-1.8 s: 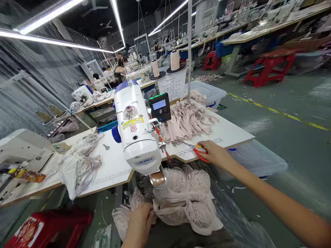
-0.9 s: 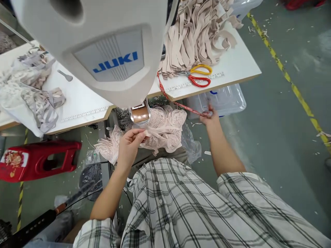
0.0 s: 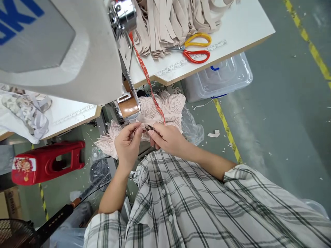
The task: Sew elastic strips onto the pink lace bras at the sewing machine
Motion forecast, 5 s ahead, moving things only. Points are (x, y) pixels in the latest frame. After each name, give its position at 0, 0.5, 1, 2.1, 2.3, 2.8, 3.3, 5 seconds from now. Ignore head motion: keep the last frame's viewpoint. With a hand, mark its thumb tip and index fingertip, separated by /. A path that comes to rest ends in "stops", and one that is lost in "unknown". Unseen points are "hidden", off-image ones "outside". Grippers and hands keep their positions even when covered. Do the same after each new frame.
small dark thread snips on red cord: (150, 129) (150, 128) (151, 124) (182, 114) (192, 102) hidden hidden hidden
pink lace bra: (161, 131) (162, 128) (151, 134) (158, 133) (160, 132) (161, 132) (160, 141) (157, 152)
left hand: (141, 128)/(140, 124) (143, 128)/(142, 124) (143, 128)/(143, 124) (143, 127)/(143, 126) (145, 128)/(145, 127) (148, 135)/(150, 135) (155, 147)/(153, 134) (149, 124)/(145, 143)
right hand: (149, 133)/(153, 139) (150, 131)/(154, 138) (148, 126)/(155, 130) (173, 119)/(177, 123) (187, 108)/(188, 109) (177, 115)/(176, 95) (155, 129)/(155, 137) (145, 118)/(141, 126)

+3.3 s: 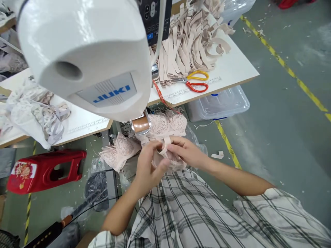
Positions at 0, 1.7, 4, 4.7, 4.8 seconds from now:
pink lace bra: (170, 155) (168, 164) (153, 135) (158, 137) (157, 137)
left hand: (166, 159)/(163, 148) (162, 139)/(157, 155) (133, 126)/(136, 120) (132, 126)/(135, 122) (131, 126)/(134, 122)
right hand: (166, 144)/(164, 150) (160, 134)/(153, 140) (141, 101)/(137, 102) (156, 107)/(154, 106) (156, 109)/(155, 109)

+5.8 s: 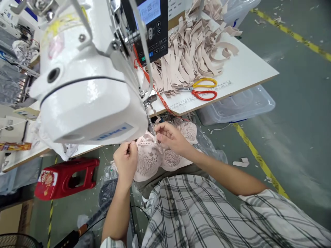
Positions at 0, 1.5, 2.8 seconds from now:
pink lace bra: (158, 157) (164, 181) hidden
left hand: (133, 143)/(136, 139) (141, 169)/(143, 178) unknown
right hand: (156, 135)/(156, 131) (167, 203)/(167, 208) unknown

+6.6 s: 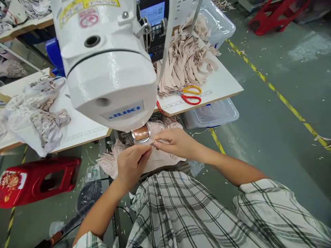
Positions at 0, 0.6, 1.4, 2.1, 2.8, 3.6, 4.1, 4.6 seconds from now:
pink lace bra: (160, 157) (156, 158) (153, 148) (149, 148) (157, 142) (159, 139) (154, 141) (159, 157)
left hand: (149, 150)/(151, 149) (150, 148)/(152, 148) (132, 141)/(139, 137) (132, 141)/(140, 135) (137, 141)/(139, 133) (137, 139)/(140, 135) (134, 140)/(136, 134) (144, 153)/(146, 152)
right hand: (155, 143)/(153, 146) (155, 149)/(152, 152) (146, 130)/(152, 136) (150, 137)/(148, 125) (147, 125)/(138, 120) (147, 123)/(138, 117) (145, 125)/(138, 118) (154, 154)/(156, 156)

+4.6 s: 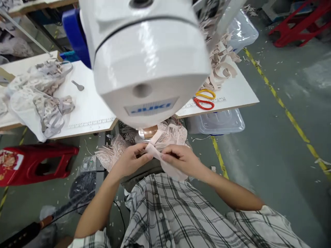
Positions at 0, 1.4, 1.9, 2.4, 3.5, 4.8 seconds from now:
red and yellow handled scissors: (204, 99) (204, 99) (209, 86) (202, 144) (170, 164) (196, 101)
pink lace bra: (167, 160) (153, 166) (165, 164) (179, 161) (155, 166) (161, 168)
left hand: (151, 153)/(152, 153) (143, 152)/(147, 155) unknown
right hand: (162, 156)/(162, 159) (146, 154)/(144, 152) (216, 84)/(213, 79) (207, 149)/(206, 136) (169, 170)/(166, 156) (195, 103)/(196, 99)

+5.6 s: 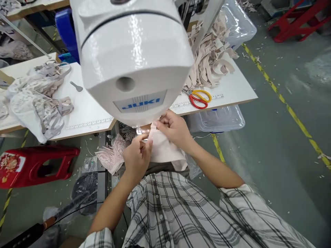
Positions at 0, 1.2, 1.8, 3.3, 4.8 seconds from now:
pink lace bra: (164, 148) (163, 138) (166, 137) (166, 137) (168, 181)
left hand: (150, 140)/(150, 138) (145, 134)/(147, 127) (146, 134)/(147, 126) (140, 135)/(141, 128) (155, 187)/(155, 193)
right hand: (155, 123)/(159, 122) (150, 110)/(148, 108) (150, 109)/(148, 106) (158, 115)/(158, 112) (180, 157)/(170, 150)

